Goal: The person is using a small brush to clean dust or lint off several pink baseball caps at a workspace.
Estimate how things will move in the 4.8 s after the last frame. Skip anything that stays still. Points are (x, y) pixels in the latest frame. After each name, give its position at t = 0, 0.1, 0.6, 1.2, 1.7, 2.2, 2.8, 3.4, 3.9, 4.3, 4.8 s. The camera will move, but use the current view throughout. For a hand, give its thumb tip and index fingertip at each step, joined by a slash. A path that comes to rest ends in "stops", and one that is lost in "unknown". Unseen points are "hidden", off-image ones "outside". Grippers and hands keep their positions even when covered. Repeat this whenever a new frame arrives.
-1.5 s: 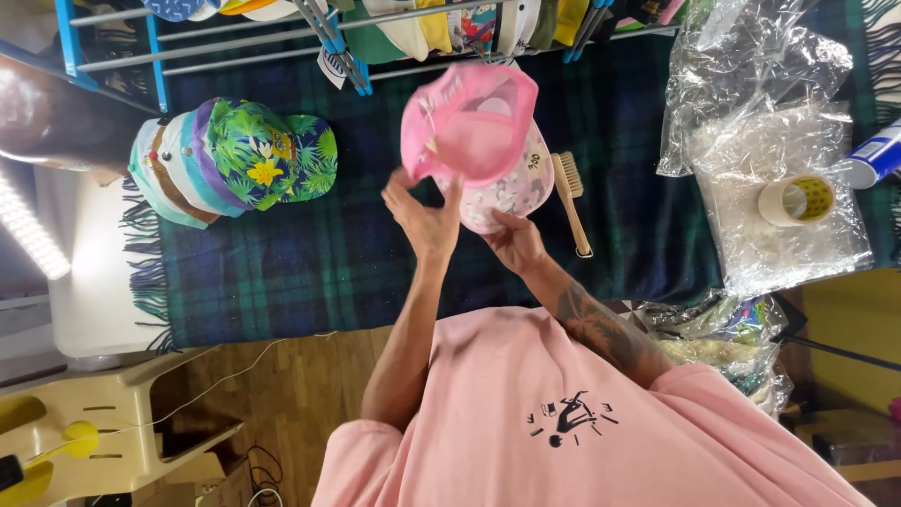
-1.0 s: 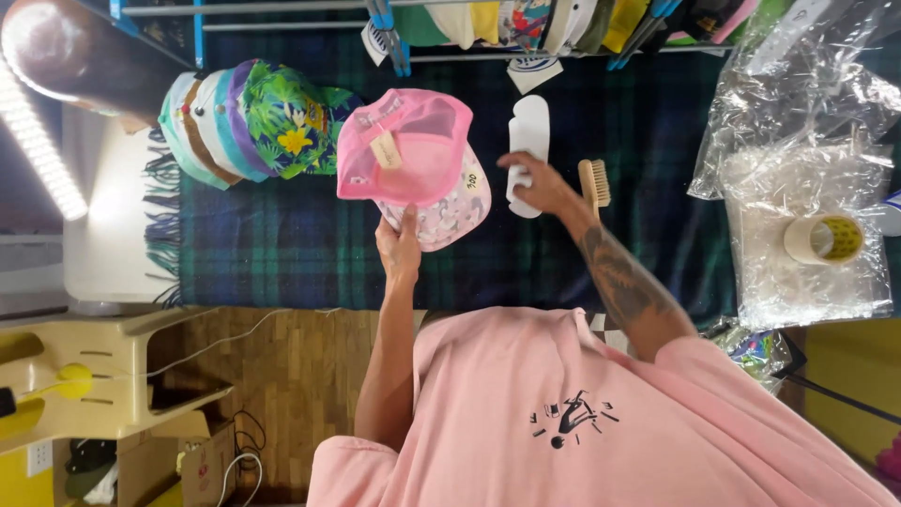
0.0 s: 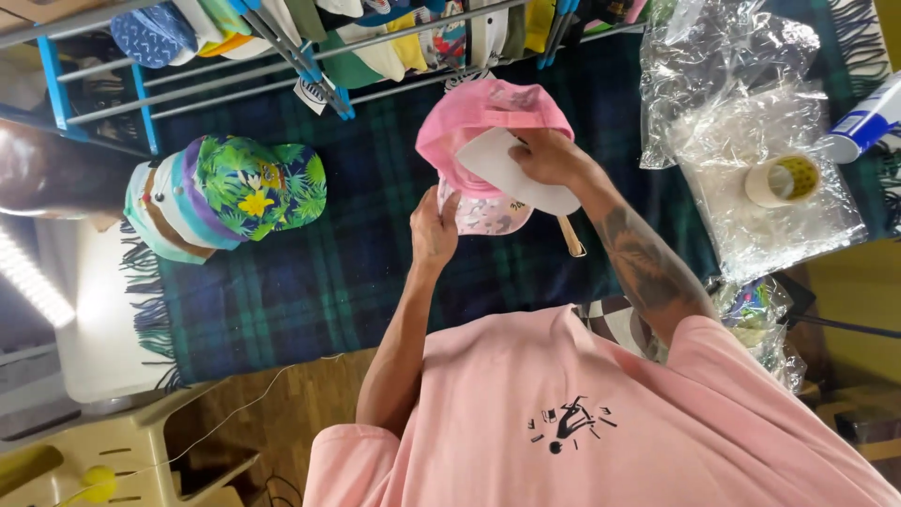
pink and white trucker cap: (487, 152) (494, 154) (483, 150) (463, 128) (457, 135) (452, 126) (484, 144) (500, 167) (482, 173) (483, 173) (473, 167)
white cap shaping insert: (515, 172) (512, 171) (479, 153) (453, 132) (446, 151) (432, 138) (487, 149) hidden hidden hidden hidden
left hand: (454, 194)/(450, 202) (458, 194)/(453, 203) (451, 195)/(443, 205) (434, 188)/(429, 190) (408, 181)/(411, 193) (415, 171)/(421, 181) (458, 131)/(443, 82) (481, 174)/(519, 143) (502, 173)/(500, 153) (498, 185)/(501, 171) (492, 168)/(472, 135)
right hand: (513, 150)/(511, 140) (512, 148)/(512, 144) (461, 125)/(477, 118) (435, 104)/(431, 89) (419, 129)/(406, 116) (440, 154)/(439, 132) (498, 195)/(505, 205) (509, 197)/(518, 204) (504, 208)/(514, 224) stops

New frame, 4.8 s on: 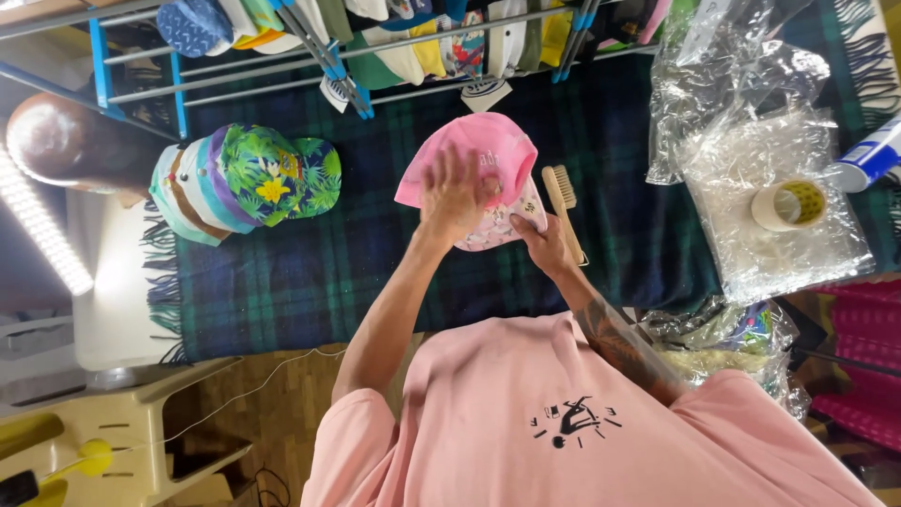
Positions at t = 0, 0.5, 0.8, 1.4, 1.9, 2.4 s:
pink and white trucker cap: (476, 177) (478, 160) (477, 155) (513, 153) (497, 167) (318, 177)
left hand: (494, 180)/(476, 148) (439, 148)/(459, 133) (439, 160)/(456, 148) (461, 171)/(460, 151) (461, 161)/(459, 156) (273, 188)/(264, 203)
right hand: (504, 216)/(512, 233) (501, 211)/(504, 185) (526, 198)/(512, 180) (551, 192)/(559, 173) (540, 189)/(548, 175) (391, 187)/(387, 177)

